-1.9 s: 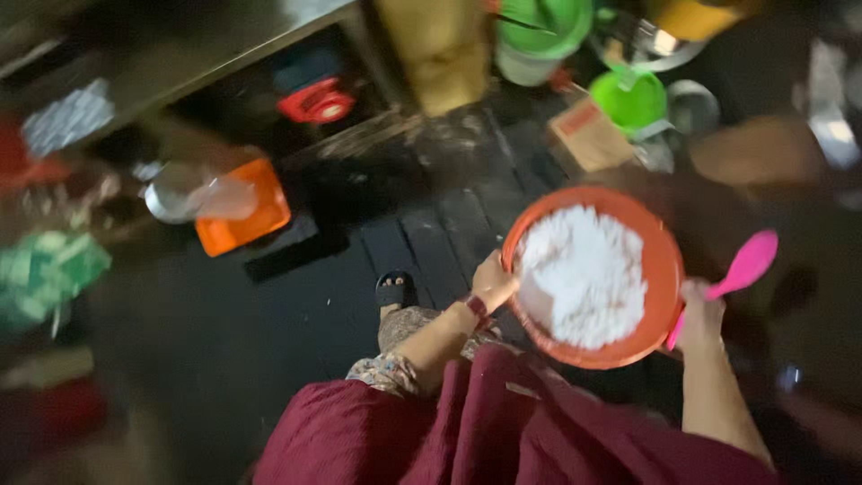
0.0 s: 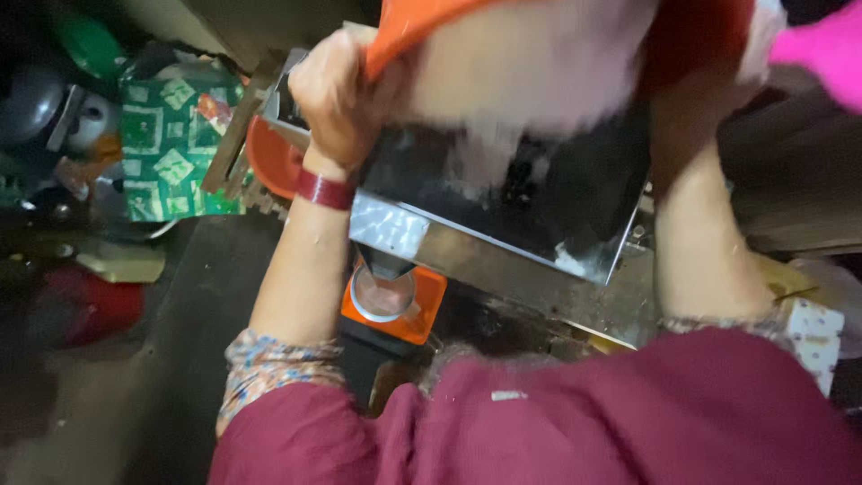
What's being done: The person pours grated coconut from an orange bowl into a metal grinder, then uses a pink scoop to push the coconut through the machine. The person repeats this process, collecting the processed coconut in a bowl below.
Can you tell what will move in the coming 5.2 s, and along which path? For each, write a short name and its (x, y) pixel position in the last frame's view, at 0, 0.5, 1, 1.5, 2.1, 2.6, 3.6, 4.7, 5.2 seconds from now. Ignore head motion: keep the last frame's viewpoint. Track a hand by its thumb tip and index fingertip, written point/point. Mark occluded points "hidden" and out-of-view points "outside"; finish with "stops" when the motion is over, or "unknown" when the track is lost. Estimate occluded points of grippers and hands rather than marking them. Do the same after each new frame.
orange plastic bowl: (559, 40) (560, 56) (576, 55) (582, 48) outside outside (667, 427) stops
pink plastic scoop: (822, 51) (827, 207) outside outside outside outside (791, 464) (554, 110) (543, 165)
left hand: (395, 53)/(367, 54) (391, 102)/(373, 117) (399, 74)/(374, 75) (413, 53)/(391, 48) (701, 239)/(697, 185) (443, 203)/(412, 104) (459, 147)/(408, 63) (456, 156)/(428, 76) (453, 151)/(427, 72)
right hand: (716, 11)/outside (738, 67)/(779, 41) (816, 36)/outside unknown

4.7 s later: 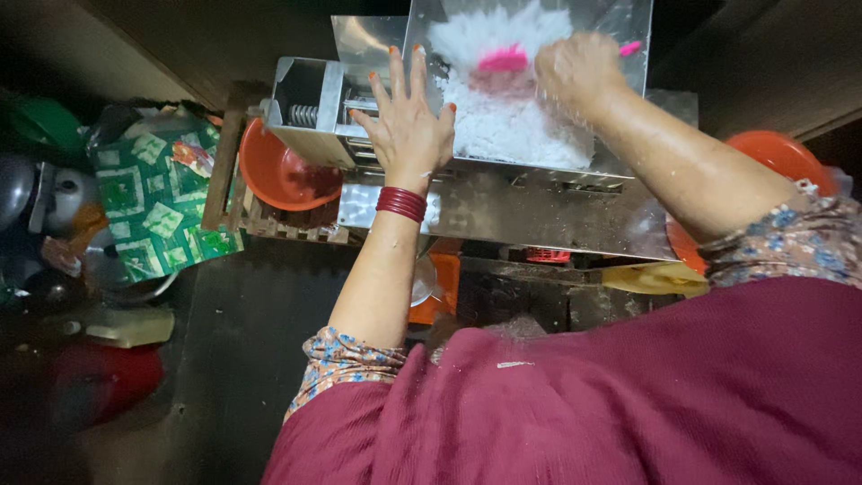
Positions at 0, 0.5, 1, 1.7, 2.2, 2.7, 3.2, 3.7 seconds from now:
pink plastic scoop: (519, 59) (522, 105) (535, 124) (530, 57) (542, 104) (527, 95) (520, 125) (516, 50)
right hand: (552, 70)/(564, 80) (563, 125)/(569, 119) (561, 126)/(573, 123) (559, 63)/(569, 65) (585, 98)/(591, 93) (556, 118)/(563, 110) (538, 128)/(554, 128) (553, 57)/(564, 63)

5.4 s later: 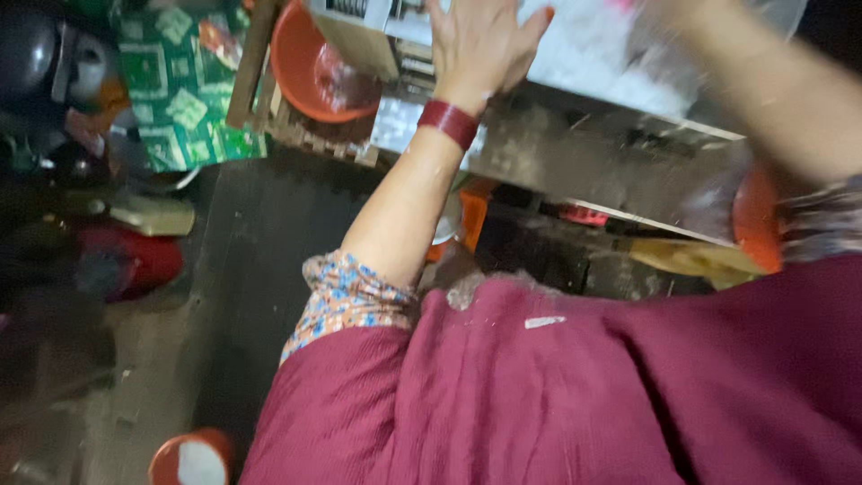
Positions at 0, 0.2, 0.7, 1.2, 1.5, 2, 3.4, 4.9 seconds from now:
pink plastic scoop: (622, 5) (619, 23) outside (621, 6) outside outside outside outside
left hand: (542, 10)/outside (540, 13)/outside (532, 25)/outside (533, 29)/outside (532, 31)/outside (530, 29)/outside (526, 23)/outside (521, 17)/outside
right hand: (638, 36)/(647, 33) (654, 38)/(661, 35) (664, 7)/(669, 4) (680, 19)/(702, 25) (606, 49)/(625, 50) outside outside (611, 5)/(616, 7)

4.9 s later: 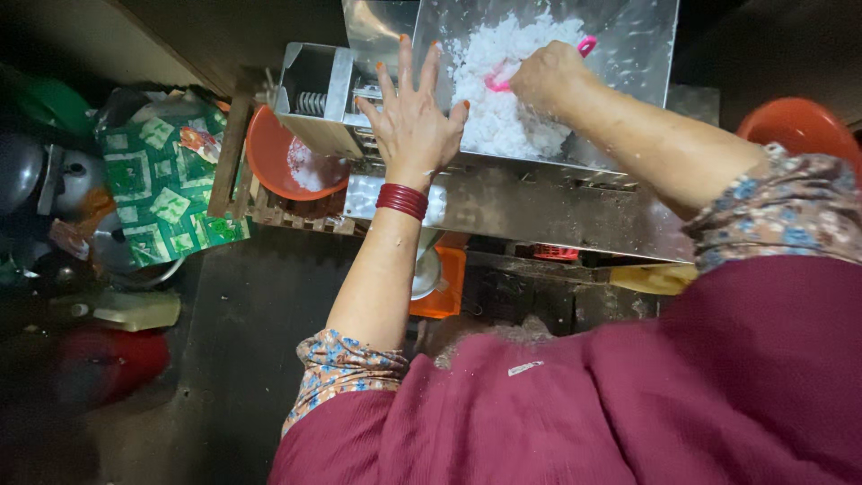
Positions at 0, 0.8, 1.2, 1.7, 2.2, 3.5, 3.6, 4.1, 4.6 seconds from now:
orange plastic bowl: (797, 137) (797, 137) (797, 137) (797, 137) (797, 137) (797, 137) (797, 137) (797, 137) (779, 190)
pink plastic scoop: (504, 82) (511, 82) (550, 104) (515, 121) (509, 95) (547, 69) (560, 80) (775, 83) (790, 218)
right hand: (537, 84)/(542, 85) (550, 90)/(555, 90) (579, 112)/(587, 112) (540, 113)/(550, 114) (536, 91)/(545, 93) (579, 82)/(586, 78) (581, 83)/(592, 72) (726, 122)/(748, 80) (748, 248)/(769, 242)

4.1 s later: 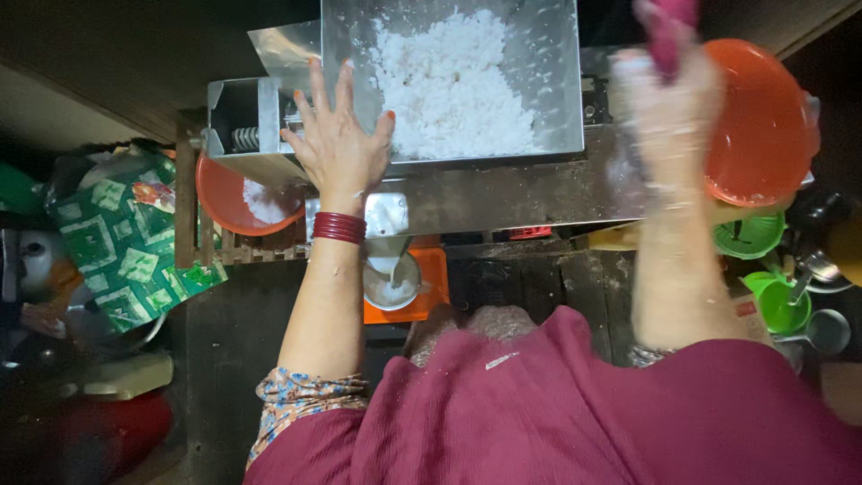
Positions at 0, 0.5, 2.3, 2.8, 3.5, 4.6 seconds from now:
orange plastic bowl: (748, 124) (712, 126) outside hidden hidden hidden
pink plastic scoop: (667, 30) (729, 151) outside (763, 156) (443, 54) (462, 94)
right hand: (633, 75)/(643, 32) (697, 187)/(715, 178) outside (747, 185)/(736, 180) (481, 54)/(477, 51) (478, 91)/(487, 84)

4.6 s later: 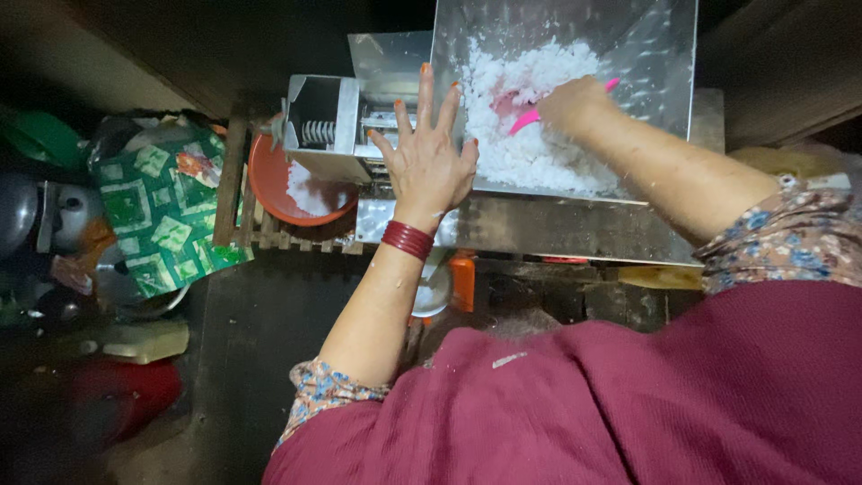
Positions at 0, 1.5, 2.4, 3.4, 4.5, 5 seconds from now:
pink plastic scoop: (529, 119) (538, 134) (537, 120) (492, 149) (494, 33) (556, 92)
right hand: (548, 119)/(557, 112) (572, 140)/(564, 142) (545, 117)/(562, 112) (520, 134)/(516, 137) (539, 71)/(533, 62) (560, 95)/(587, 98)

